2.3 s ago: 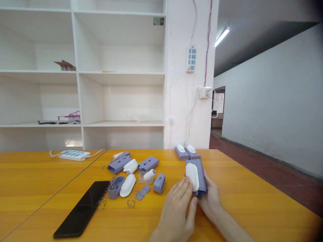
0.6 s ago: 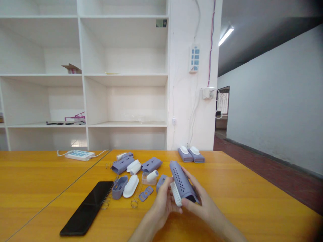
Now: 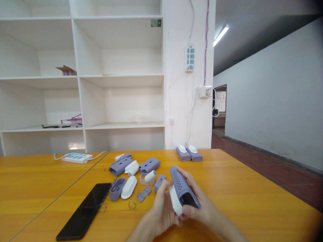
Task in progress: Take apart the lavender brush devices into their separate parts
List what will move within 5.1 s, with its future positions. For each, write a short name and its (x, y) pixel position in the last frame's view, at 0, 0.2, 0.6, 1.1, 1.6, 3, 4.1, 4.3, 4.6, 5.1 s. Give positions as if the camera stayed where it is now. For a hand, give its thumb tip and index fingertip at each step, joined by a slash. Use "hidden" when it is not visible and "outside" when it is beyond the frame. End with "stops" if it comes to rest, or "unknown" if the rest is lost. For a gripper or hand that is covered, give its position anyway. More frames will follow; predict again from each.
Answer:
lavender perforated housing: (184, 189) (186, 188) (189, 182) (188, 181) (189, 182) (188, 183) (190, 180) (196, 170) (188, 184) (178, 184)
white oval brush head: (175, 200) (177, 197) (180, 183) (177, 185) (178, 186) (178, 185) (178, 183) (169, 176) (146, 171) (142, 176)
left hand: (174, 181)/(188, 193) (174, 177)/(186, 184) (186, 189)/(184, 173) (182, 187)/(182, 171) (185, 190)/(187, 173) (183, 189)/(183, 173) (175, 181)/(180, 174) (166, 171)/(174, 169) (153, 169)/(151, 163) (139, 176)/(139, 171)
right hand: (183, 209)/(180, 171) (182, 194)/(182, 169) (192, 181)/(186, 167) (187, 200)/(189, 165) (185, 199)/(190, 165) (185, 198)/(190, 165) (187, 192)/(191, 164) (199, 171)/(193, 166) (199, 169)/(182, 181) unknown

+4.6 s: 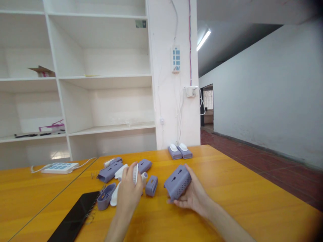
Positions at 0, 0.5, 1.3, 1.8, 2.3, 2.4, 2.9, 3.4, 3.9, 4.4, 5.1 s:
lavender perforated housing: (178, 182) (169, 184) (155, 186) stops
white oval brush head: (136, 174) (131, 180) (124, 190) stops
lavender housing with white brush: (175, 152) (175, 152) (175, 152) (169, 149) (173, 167) (185, 177) (190, 192) (186, 203) (186, 203) (186, 201) (190, 189)
clear plastic cap: hidden hidden hidden hidden (163, 164) (173, 176) (179, 192) (174, 204) (174, 204) (172, 201) (147, 183)
white lint roller: hidden hidden hidden hidden (165, 164) (174, 174) (179, 191) (175, 203) (174, 202) (174, 200) (178, 186)
left hand: (141, 172)/(140, 165) (128, 181)/(128, 176) (172, 201)/(179, 198) unknown

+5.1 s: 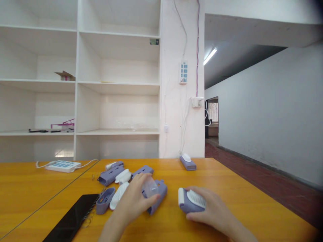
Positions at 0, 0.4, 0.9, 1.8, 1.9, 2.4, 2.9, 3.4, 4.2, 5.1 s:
lavender housing with white brush: (194, 201) (199, 210) (198, 210) (187, 215) (188, 214) (189, 203) (195, 201) (197, 200) (196, 201) (192, 201)
clear plastic cap: (150, 188) (135, 179) (134, 179) (131, 179) stops
white lint roller: (181, 197) (181, 203) (178, 202) (177, 206) (176, 207) (175, 210) (177, 210) (160, 196) (140, 179) (136, 186)
left hand: (155, 195)/(152, 176) (137, 183)/(133, 171) (135, 182)/(137, 168) outside/(176, 193) outside/(175, 193) (183, 218)/(180, 209) (184, 217)/(183, 213) (181, 211)/(186, 210) (142, 177)/(140, 178) (150, 181)/(151, 176)
right hand: (191, 220)/(187, 191) (192, 195)/(192, 192) (194, 189)/(197, 204) outside/(184, 201) (194, 241)/(186, 203) (190, 223)/(183, 189) (184, 220)/(176, 200) (185, 215)/(180, 196) (185, 218)/(180, 197) (191, 219)/(187, 194)

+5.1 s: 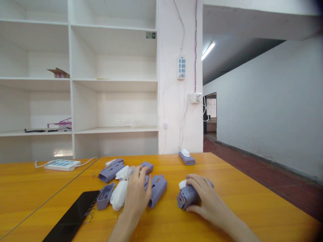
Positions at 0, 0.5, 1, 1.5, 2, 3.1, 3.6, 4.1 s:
lavender housing with white brush: (191, 193) (189, 201) (191, 200) (186, 202) (178, 193) (181, 201) stops
lavender end cap: hidden hidden hidden (198, 197) (192, 188) (198, 197) (197, 197) (197, 194)
left hand: (150, 176)/(151, 171) (182, 207)/(179, 192) (187, 219)/(180, 192) (184, 230)/(176, 186) (175, 211)/(174, 183) (180, 225)/(179, 190) (179, 227)/(180, 191) (181, 224)/(179, 190)
right hand: (191, 209)/(186, 187) (187, 209)/(183, 191) (194, 215)/(190, 185) (192, 223)/(187, 188) (192, 187)/(190, 193) (194, 191)/(188, 192) (192, 190)/(188, 190) (194, 187)/(190, 188)

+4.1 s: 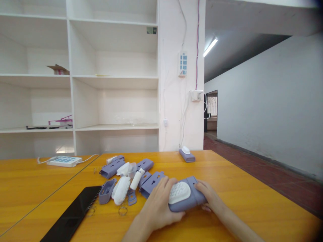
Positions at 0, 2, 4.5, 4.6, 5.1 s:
lavender housing with white brush: (181, 196) (180, 201) (170, 185) stops
lavender end cap: (197, 190) (220, 180) (212, 198) stops
metal coil spring: hidden (203, 182) (188, 207) (188, 207) (184, 207)
lavender slotted plate: hidden (190, 183) (178, 206) stops
left hand: (181, 219)/(180, 185) (180, 227)/(179, 189) (181, 195)/(183, 198) (180, 195)/(182, 199) (176, 193)/(180, 210)
right hand: (194, 183)/(190, 185) (217, 173)/(220, 182) (182, 212)/(181, 214) (181, 213)/(181, 214) (183, 209)/(176, 202)

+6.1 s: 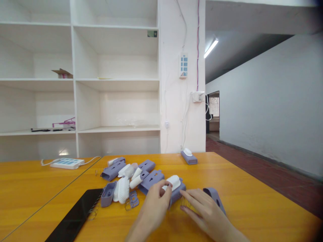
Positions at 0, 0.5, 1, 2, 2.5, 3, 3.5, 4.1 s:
lavender end cap: (215, 199) (202, 200) (202, 205) (195, 213) (191, 211) (160, 201) (136, 194) (136, 193)
metal coil spring: (185, 204) (186, 214) (186, 214) hidden hidden hidden hidden hidden
lavender slotted plate: (165, 193) (153, 199) (140, 205) stops
left hand: (172, 186)/(174, 189) (142, 182)/(139, 177) (171, 190)/(172, 188) (188, 219)/(189, 223) (136, 200)/(143, 189) (136, 186)/(139, 189) (127, 168)/(131, 166) (167, 192)/(168, 181)
right hand: (185, 208)/(179, 194) (191, 199)/(187, 193) (192, 191)/(194, 199) (185, 197)/(188, 208) (181, 201)/(182, 209) unknown

